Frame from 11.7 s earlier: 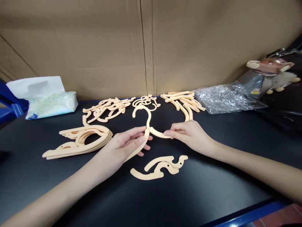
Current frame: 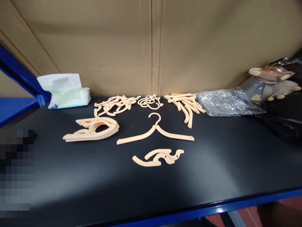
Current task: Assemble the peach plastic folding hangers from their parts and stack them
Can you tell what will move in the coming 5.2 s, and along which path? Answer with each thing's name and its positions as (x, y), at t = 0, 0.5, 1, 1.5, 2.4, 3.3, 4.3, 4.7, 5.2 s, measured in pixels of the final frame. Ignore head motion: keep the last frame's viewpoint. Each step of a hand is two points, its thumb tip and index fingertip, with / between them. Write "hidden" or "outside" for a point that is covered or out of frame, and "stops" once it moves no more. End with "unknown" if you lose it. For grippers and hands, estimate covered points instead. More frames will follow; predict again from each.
peach folding hanger with hook: (156, 127) (156, 127) (156, 127) (156, 127) (156, 127) (157, 123) (170, 111) stops
peach curved hanger end piece: (159, 152) (159, 152) (159, 152) (159, 152) (165, 158) (139, 128) (135, 130) (136, 131) (137, 132)

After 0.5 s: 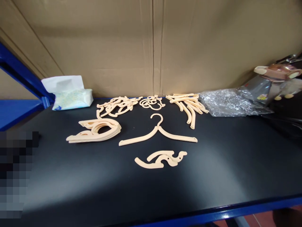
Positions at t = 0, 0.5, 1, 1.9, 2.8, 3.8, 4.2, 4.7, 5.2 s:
peach folding hanger with hook: (158, 128) (158, 128) (158, 128) (158, 128) (159, 124) (172, 112) stops
peach curved hanger end piece: (161, 153) (161, 153) (161, 153) (168, 160) (141, 129) (137, 131) (137, 132) stops

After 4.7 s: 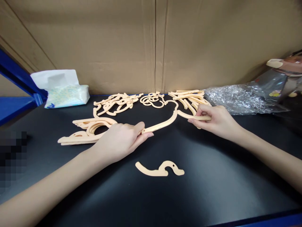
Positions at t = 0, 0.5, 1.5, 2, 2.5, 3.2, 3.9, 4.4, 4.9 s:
peach folding hanger with hook: (176, 112) (176, 111) (177, 111) (181, 110) (176, 117) (166, 125) (162, 127) (160, 126) (162, 128)
peach curved hanger end piece: (140, 133) (139, 133) (137, 132) (145, 138) (145, 126) hidden hidden hidden (128, 131)
peach curved hanger end piece: (160, 172) (160, 172) (160, 172) (160, 172) (160, 172) (160, 172) (173, 183) (192, 165) (203, 153)
left hand: (149, 133)/(135, 139) (149, 132)/(135, 139) (147, 131)/(141, 127) (146, 138)/(152, 138) (150, 132)/(151, 120) (148, 137)/(158, 130) (152, 137)/(155, 128) (149, 135)/(154, 127) (165, 140)/(170, 123)
right hand: (190, 120)/(201, 121) (189, 120)/(200, 122) (189, 119)/(200, 122) (194, 117)/(205, 117) (190, 124)/(198, 124) (179, 140)/(185, 139) (182, 167)/(176, 164) (190, 170)/(198, 162) unknown

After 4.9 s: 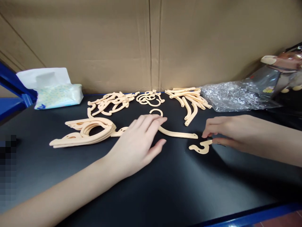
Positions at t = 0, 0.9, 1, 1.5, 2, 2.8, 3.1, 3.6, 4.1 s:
peach curved hanger end piece: (199, 151) (216, 131) (213, 130) (206, 128) (206, 129) (205, 132) (207, 131) (207, 135) (213, 135)
left hand: (162, 139)/(166, 122) (191, 144)/(190, 143) (191, 142)/(189, 142) (187, 138)/(186, 140) (186, 136)/(185, 140) (189, 137)/(189, 139) (188, 136)/(188, 138) (184, 136)/(186, 138) (186, 137)/(186, 139)

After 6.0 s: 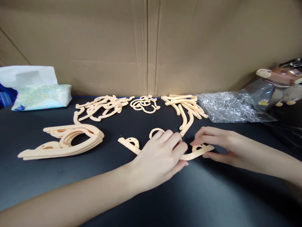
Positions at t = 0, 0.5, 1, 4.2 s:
peach folding hanger with hook: (161, 158) (192, 193) (183, 199) hidden
peach curved hanger end piece: (132, 141) (176, 167) (163, 181) hidden
peach curved hanger end piece: (198, 148) (193, 161) (174, 170) hidden
left hand: (187, 161)/(182, 154) (146, 176)/(156, 173) (162, 204)/(176, 164) unknown
right hand: (205, 153)/(193, 151) (202, 162)/(189, 169) (192, 172)/(184, 169) (189, 164)/(178, 160)

